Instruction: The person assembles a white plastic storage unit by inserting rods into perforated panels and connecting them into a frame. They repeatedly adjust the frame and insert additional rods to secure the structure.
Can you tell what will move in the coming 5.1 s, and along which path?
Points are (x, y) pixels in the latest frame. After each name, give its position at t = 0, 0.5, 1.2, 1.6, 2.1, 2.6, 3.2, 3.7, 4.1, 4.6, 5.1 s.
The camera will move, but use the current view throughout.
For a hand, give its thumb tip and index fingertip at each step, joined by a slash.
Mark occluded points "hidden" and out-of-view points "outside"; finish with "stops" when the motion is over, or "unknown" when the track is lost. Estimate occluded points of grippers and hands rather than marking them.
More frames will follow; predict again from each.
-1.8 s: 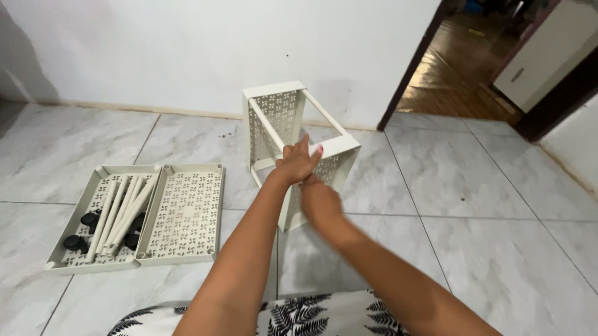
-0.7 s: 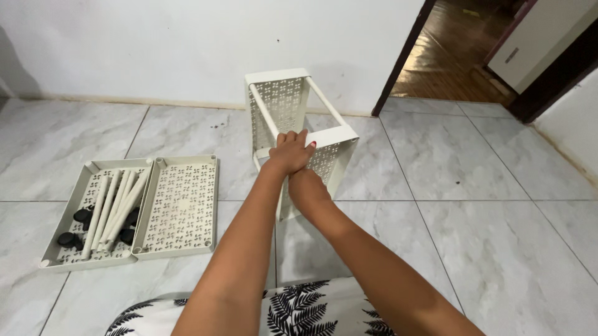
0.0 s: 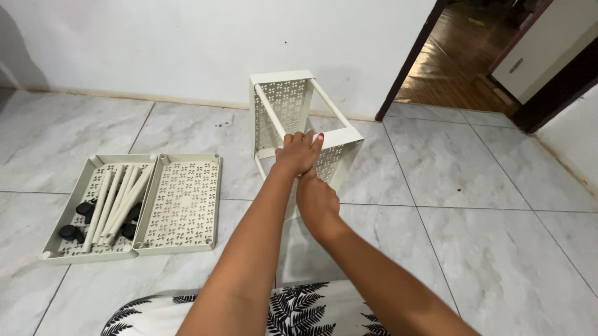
white plastic rod: (331, 225) (329, 226) (358, 222) (393, 221) (376, 218) (372, 230) (365, 242) (362, 236) (366, 239) (381, 231) (391, 218)
white perforated plastic tray: (328, 168) (326, 170) (329, 174) (339, 168) (337, 180) (340, 182) (339, 183) (344, 185) (347, 185) (346, 173) (342, 174)
white perforated tray with four attached rods: (282, 114) (294, 112) (270, 120) (258, 126) (265, 129) (272, 131) (283, 128) (290, 127) (296, 124) (284, 123) (270, 128)
left hand: (320, 138)/(312, 131) (316, 136)/(317, 133) (319, 138)/(317, 149) (338, 169)/(330, 147) (327, 166)/(332, 151) (324, 165)/(330, 154) (326, 165)/(332, 155) (329, 164)/(334, 157) (332, 161)/(325, 156) (341, 160)/(327, 155) (345, 167)/(331, 155)
right hand: (305, 183)/(310, 173) (300, 183)/(299, 177) (324, 179)/(316, 195) (342, 195)/(351, 196) (335, 190)/(343, 194) (332, 185)/(331, 198) (326, 184)/(322, 197) (324, 199)/(334, 202) (328, 196)/(333, 203) (337, 191)/(343, 199) (347, 190)/(354, 188)

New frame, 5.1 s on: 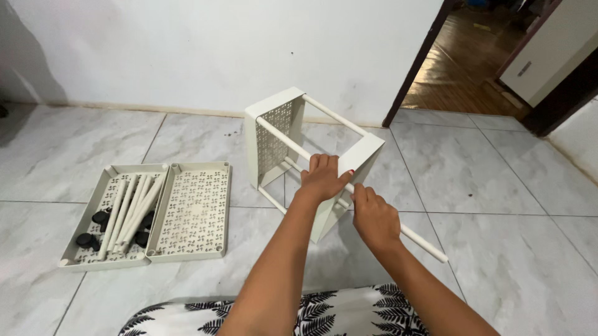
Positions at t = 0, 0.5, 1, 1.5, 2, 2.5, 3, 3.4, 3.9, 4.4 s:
white plastic rod: (396, 224) (395, 222) (387, 226) (383, 230) (375, 227) (378, 239) (371, 260) (287, 232) (124, 208) (122, 199)
white perforated plastic tray: (348, 181) (347, 179) (344, 183) (352, 182) (347, 184) (345, 188) (345, 187) (351, 197) stops
white perforated tray with four attached rods: (277, 135) (273, 134) (274, 134) (287, 130) (287, 131) (286, 133) (300, 130) (308, 136) stops
left hand: (350, 174)/(336, 163) (349, 171)/(334, 158) (348, 175)/(333, 161) (344, 173)/(336, 161) (345, 172)/(336, 157) (341, 171)/(338, 158) (334, 168)/(324, 146) (287, 256)/(300, 253) (142, 254)/(152, 246) (111, 239)/(108, 238)
right hand: (352, 196)/(359, 195) (352, 194)/(358, 187) (346, 204)/(345, 201) (347, 205)/(350, 192) (339, 201)/(346, 197) (344, 188)/(341, 207) (347, 204)/(340, 222) (292, 175)/(277, 185) (139, 236)/(138, 226) (114, 242)/(113, 239)

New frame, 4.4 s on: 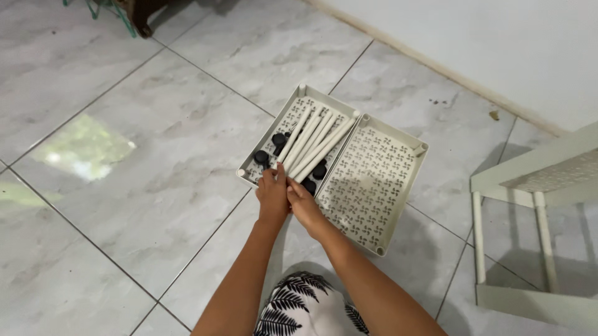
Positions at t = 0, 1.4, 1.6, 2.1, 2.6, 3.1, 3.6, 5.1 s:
white plastic rod: (323, 152) (407, 263) (407, 263) hidden hidden hidden hidden hidden
white perforated plastic tray: (547, 313) outside outside outside (585, 278) (567, 260) (565, 255) (562, 263)
white perforated tray with four attached rods: (547, 173) (549, 162) (516, 155) (463, 186) (393, 220) (381, 245) (377, 250) (382, 257)
left hand: (283, 176)/(278, 171) outside outside outside outside outside outside outside
right hand: (288, 186)/(284, 177) outside outside outside outside outside outside outside

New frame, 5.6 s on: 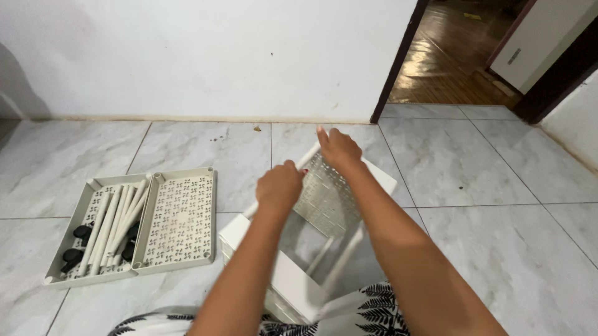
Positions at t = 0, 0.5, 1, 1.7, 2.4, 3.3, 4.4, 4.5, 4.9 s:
white perforated plastic tray: (340, 189) (330, 186) (332, 190) (331, 193) (321, 158) (323, 195) (327, 168) (325, 171) (316, 172)
white perforated tray with four attached rods: (269, 276) (302, 290) (304, 309) (303, 297) (236, 211) (235, 227) (231, 205) (237, 223) (252, 251)
left hand: (305, 171)/(289, 175) (289, 177)/(281, 188) (283, 188)/(277, 199) (289, 184)/(280, 196) (308, 197)/(296, 196) (247, 210)/(217, 206) (337, 183)/(332, 190) (344, 183)/(348, 192) (358, 186)/(358, 191)
right hand: (320, 130)/(330, 145) (294, 129)/(306, 137) (309, 128)/(317, 133) (303, 134)/(312, 143) (342, 141)/(346, 150) (324, 191)/(339, 175) (325, 156)/(345, 142) (321, 147)/(343, 143) (327, 131)/(337, 148)

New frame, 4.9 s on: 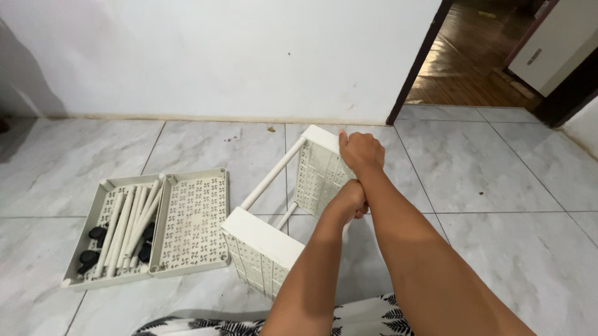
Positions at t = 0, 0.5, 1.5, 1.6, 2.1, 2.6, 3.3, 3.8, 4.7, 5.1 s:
white perforated plastic tray: (329, 174) (325, 177) (337, 170) (335, 175) (324, 180) (336, 170) (316, 181) (347, 162) (357, 126) (305, 167)
white perforated tray with four attached rods: (263, 254) (264, 257) (243, 231) (241, 241) (234, 260) (251, 240) (261, 271) (261, 282) (282, 199) (295, 197)
left hand: (373, 189)/(373, 194) (373, 185)/(371, 198) (367, 192)/(356, 190) (368, 196)/(356, 196) (360, 197)/(350, 200) (338, 226)/(327, 226) (346, 230)/(336, 234) (357, 267)/(344, 268) (350, 200)/(340, 205) (270, 207)/(259, 201)
right hand: (341, 132)/(350, 149) (339, 131)/(348, 151) (365, 153)/(362, 166) (371, 149)/(368, 163) (356, 151)/(356, 165) (370, 144)/(370, 158) (321, 169)/(338, 157) (354, 159)/(373, 147) (382, 180)/(404, 163) (332, 228)/(338, 209)

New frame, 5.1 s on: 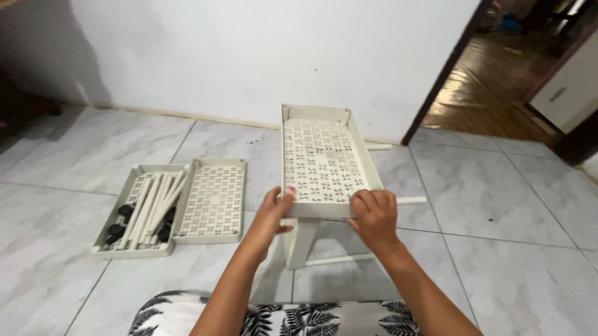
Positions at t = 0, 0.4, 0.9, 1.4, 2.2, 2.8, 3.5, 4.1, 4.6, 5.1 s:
white perforated plastic tray: (325, 161) (276, 154) (223, 165) (249, 176) (267, 206) (261, 211) stops
white perforated tray with four attached rods: (301, 233) (301, 233) (301, 233) (301, 233) (301, 233) (301, 233) (301, 233) (334, 195) (330, 190) (331, 187)
white perforated plastic tray: (212, 200) (212, 200) (212, 200) (212, 200) (206, 206) (198, 207) stops
left hand: (290, 193)/(281, 189) (242, 201)/(238, 184) (208, 195)/(182, 161) (221, 250)/(226, 223) (206, 262)/(209, 234) (231, 245)/(216, 239) (266, 217)/(247, 196) (345, 208)/(352, 188) (342, 212)/(347, 177) (342, 207)/(344, 171)
right hand: (344, 220)/(351, 201) (312, 179)/(335, 151) (235, 224)/(237, 206) (272, 211)/(273, 195) (294, 234)/(291, 221) (288, 243)/(285, 228) (300, 214)/(293, 196) (351, 205)/(356, 201) (347, 197)/(350, 185) (341, 209)/(351, 205)

